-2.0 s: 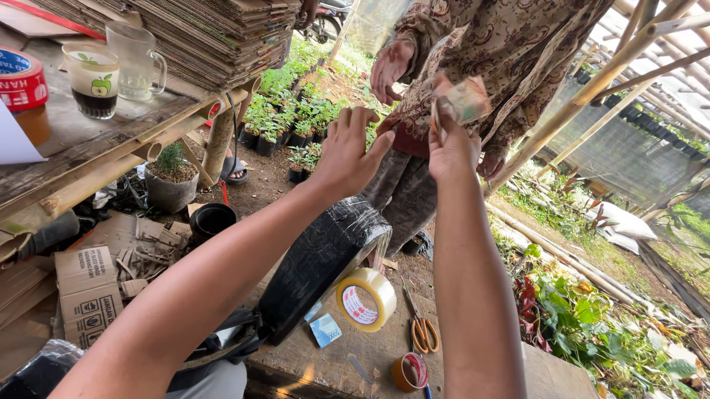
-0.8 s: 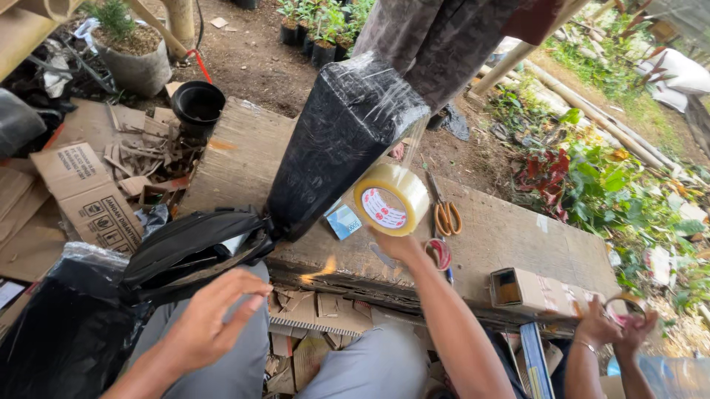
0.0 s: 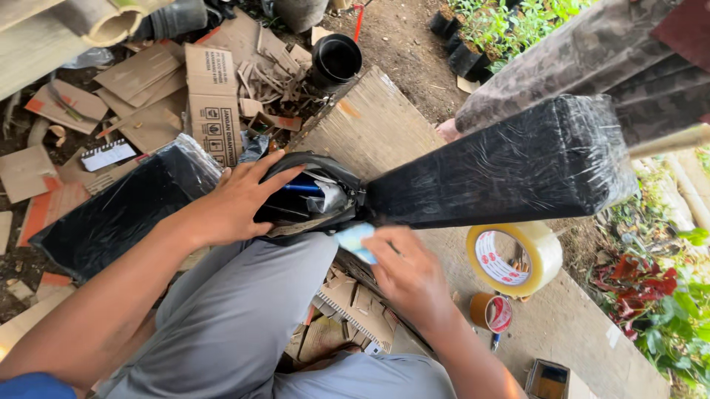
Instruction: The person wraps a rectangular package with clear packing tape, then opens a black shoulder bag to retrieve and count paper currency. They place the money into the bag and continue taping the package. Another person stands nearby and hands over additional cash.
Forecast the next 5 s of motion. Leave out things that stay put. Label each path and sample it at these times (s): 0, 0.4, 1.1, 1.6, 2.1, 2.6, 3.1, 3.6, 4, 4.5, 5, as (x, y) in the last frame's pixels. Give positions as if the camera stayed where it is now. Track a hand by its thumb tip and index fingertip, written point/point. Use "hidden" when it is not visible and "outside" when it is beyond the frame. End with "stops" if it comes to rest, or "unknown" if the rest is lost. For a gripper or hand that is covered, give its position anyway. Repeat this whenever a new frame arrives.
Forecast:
black shoulder bag: (305, 197) (293, 197) (299, 198) (303, 200) (310, 200) (264, 223) (243, 177) (229, 238) (221, 174) (190, 128) (139, 113)
blue folded banknote: (356, 241) (295, 236) hidden hidden hidden hidden hidden hidden hidden hidden hidden
left hand: (270, 227)/(302, 168) (275, 197)/(287, 158) (267, 223)/(266, 157) (280, 226)/(268, 160) (285, 236)/(284, 190) (232, 241)/(225, 208) (172, 192)/(162, 172) (177, 245)/(162, 200) (151, 131)/(155, 129) (97, 62)/(101, 61) (126, 129)/(54, 91)
right hand: (373, 262)/(366, 246) (313, 252)/(304, 227) (307, 269)/(309, 226) (320, 256)/(326, 225) (266, 247)/(266, 211) (319, 226)/(329, 216) (251, 230)/(241, 197) (217, 255)/(196, 198) (191, 109)/(190, 79) (182, 18)/(182, 6) (272, 229)/(262, 223)

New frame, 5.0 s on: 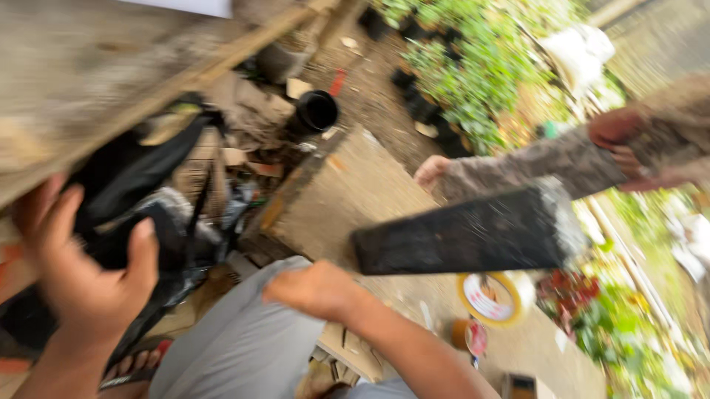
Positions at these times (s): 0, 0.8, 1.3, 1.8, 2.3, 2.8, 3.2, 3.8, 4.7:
long black plastic-wrapped package: (472, 233) (441, 264) (438, 237) (433, 245) (427, 242) (403, 200) (374, 185) (401, 223) (354, 261)
roll of clear packing tape: (496, 297) (496, 297) (470, 287) (499, 303) (485, 299) (479, 277) (466, 249) (491, 270) (423, 215)
left hand: (150, 227)/(86, 203) (573, 283)/(598, 249) (574, 257)/(561, 235) (576, 262)/(567, 244) (570, 251)/(563, 230) (541, 186)/(527, 173) (467, 138)/(458, 131) (472, 166)/(457, 166) (333, 176)/(327, 184)
right hand: (284, 303)/(275, 298) (503, 309)/(499, 296) (473, 289)/(455, 277) (452, 330)/(455, 293) (449, 303)/(448, 302) (451, 281)/(448, 268) (451, 257)/(424, 248) (477, 277)/(466, 260) (405, 252)/(416, 210)

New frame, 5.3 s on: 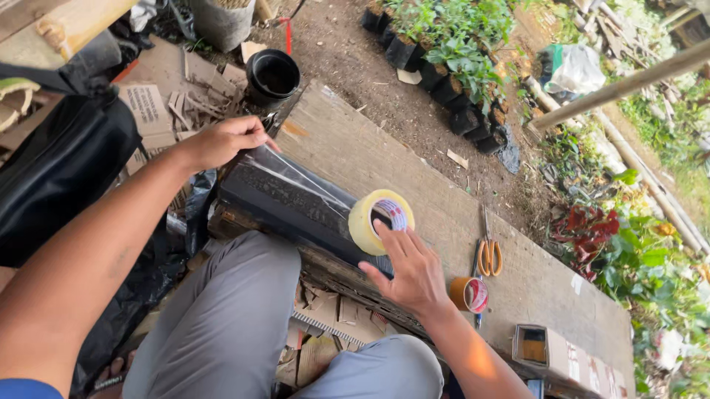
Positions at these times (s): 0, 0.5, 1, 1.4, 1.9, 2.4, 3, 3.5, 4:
long black plastic-wrapped package: (302, 211) (320, 228) (317, 225) (311, 226) (308, 222) (310, 229) (290, 206) stops
roll of clear packing tape: (382, 222) (387, 229) (403, 231) (396, 225) (422, 242) (469, 268) (540, 154) (517, 184) (500, 207)
left hand: (265, 134)/(260, 146) (257, 143)/(252, 151) (259, 141)/(252, 150) (250, 137)/(248, 150) (247, 139)/(242, 151) (245, 143)/(237, 152) (280, 132)/(289, 146) unknown
right hand: (366, 265)/(381, 227) (398, 222)/(410, 204) (403, 262)/(412, 237) (403, 244)/(401, 227) (437, 244)/(427, 246) (486, 262)/(482, 268) (579, 154)/(557, 145) unknown

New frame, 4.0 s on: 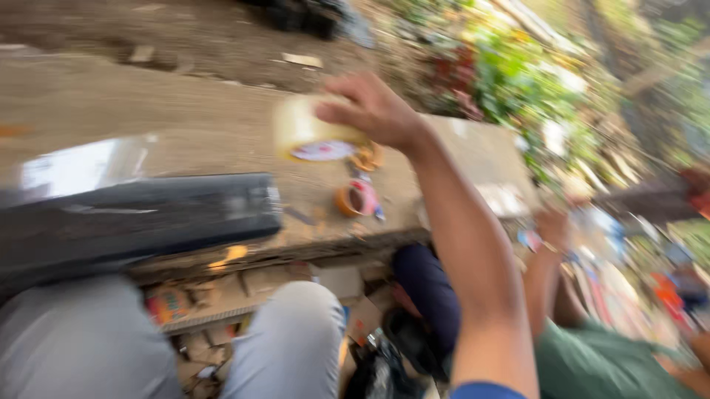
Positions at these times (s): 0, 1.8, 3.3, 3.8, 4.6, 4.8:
long black plastic-wrapped package: (128, 227) (70, 235) (182, 213) (181, 205) (120, 199) (108, 190)
roll of clear packing tape: (318, 129) (293, 247) (292, 249) (308, 260) (301, 260) (299, 258)
left hand: outside/(9, 183) (205, 211)/(201, 215) (270, 143)/(259, 127) (108, 157)/(74, 86) (286, 287)/(259, 208) (270, 265)/(270, 209)
right hand: (317, 113)/(328, 120) (324, 222)/(316, 223) (319, 232)/(312, 239) (335, 241)/(320, 243) (329, 239)/(313, 244) (324, 243)/(313, 249)

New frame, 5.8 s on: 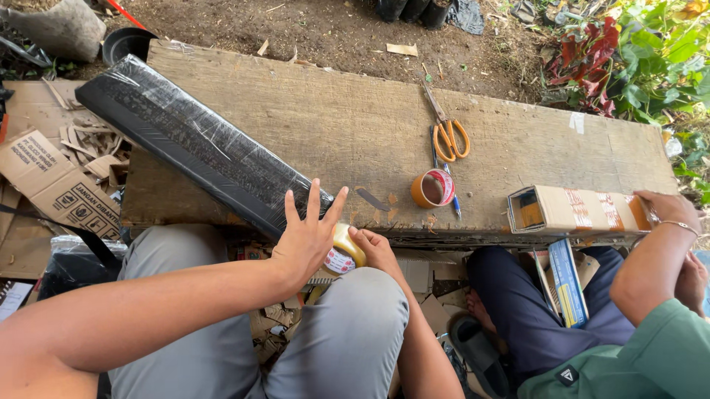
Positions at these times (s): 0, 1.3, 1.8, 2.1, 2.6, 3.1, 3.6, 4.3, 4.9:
roll of clear packing tape: (343, 250) (335, 259) (332, 258) (329, 255) (329, 257) (335, 260) (335, 259) (336, 265) (330, 261)
small metal cutter blade: (372, 199) (372, 199) (358, 200) (350, 200) (338, 200) (341, 199) (311, 213) (335, 211) hidden
left hand: (310, 244)/(321, 216) (347, 272)/(336, 231) (347, 271)/(324, 215) (342, 270)/(329, 223) stops
right hand: (355, 230)/(346, 239) (350, 241)/(344, 242) (343, 200)/(342, 185) (341, 199)/(340, 183) (345, 206)/(347, 196) (349, 205)/(347, 196) (342, 218)/(329, 212) (346, 207)/(346, 186) (322, 217)/(321, 190)

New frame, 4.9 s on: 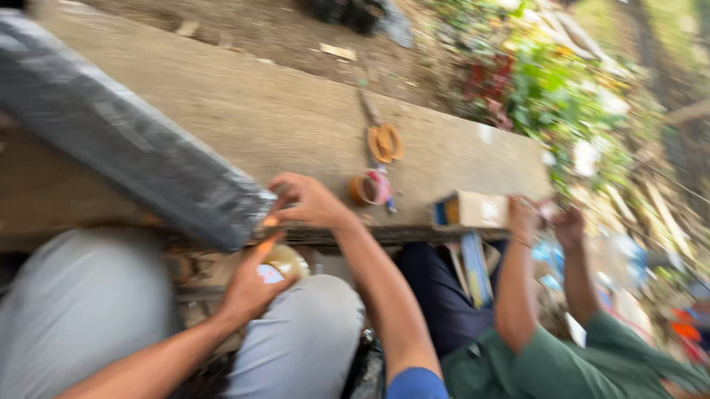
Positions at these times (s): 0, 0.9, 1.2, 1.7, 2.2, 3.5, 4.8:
long black plastic-wrapped package: (128, 139) (170, 186) (131, 147) (132, 143) (173, 147) (153, 153) (128, 154)
roll of clear packing tape: (282, 266) (242, 310) (218, 361) (123, 331) (131, 349) (84, 351) (315, 148)
left hand: (298, 277)/(282, 231) (263, 314)/(261, 265) (214, 366)/(228, 292) (30, 332)/(127, 234) (69, 339)/(166, 255) (40, 347)/(141, 258) outside
right hand: (274, 221)/(271, 192) (265, 220)/(258, 186) (285, 219)/(278, 175) (278, 224)/(209, 172) (282, 215)/(245, 148) (255, 255)/(251, 194) (301, 168)/(321, 127)

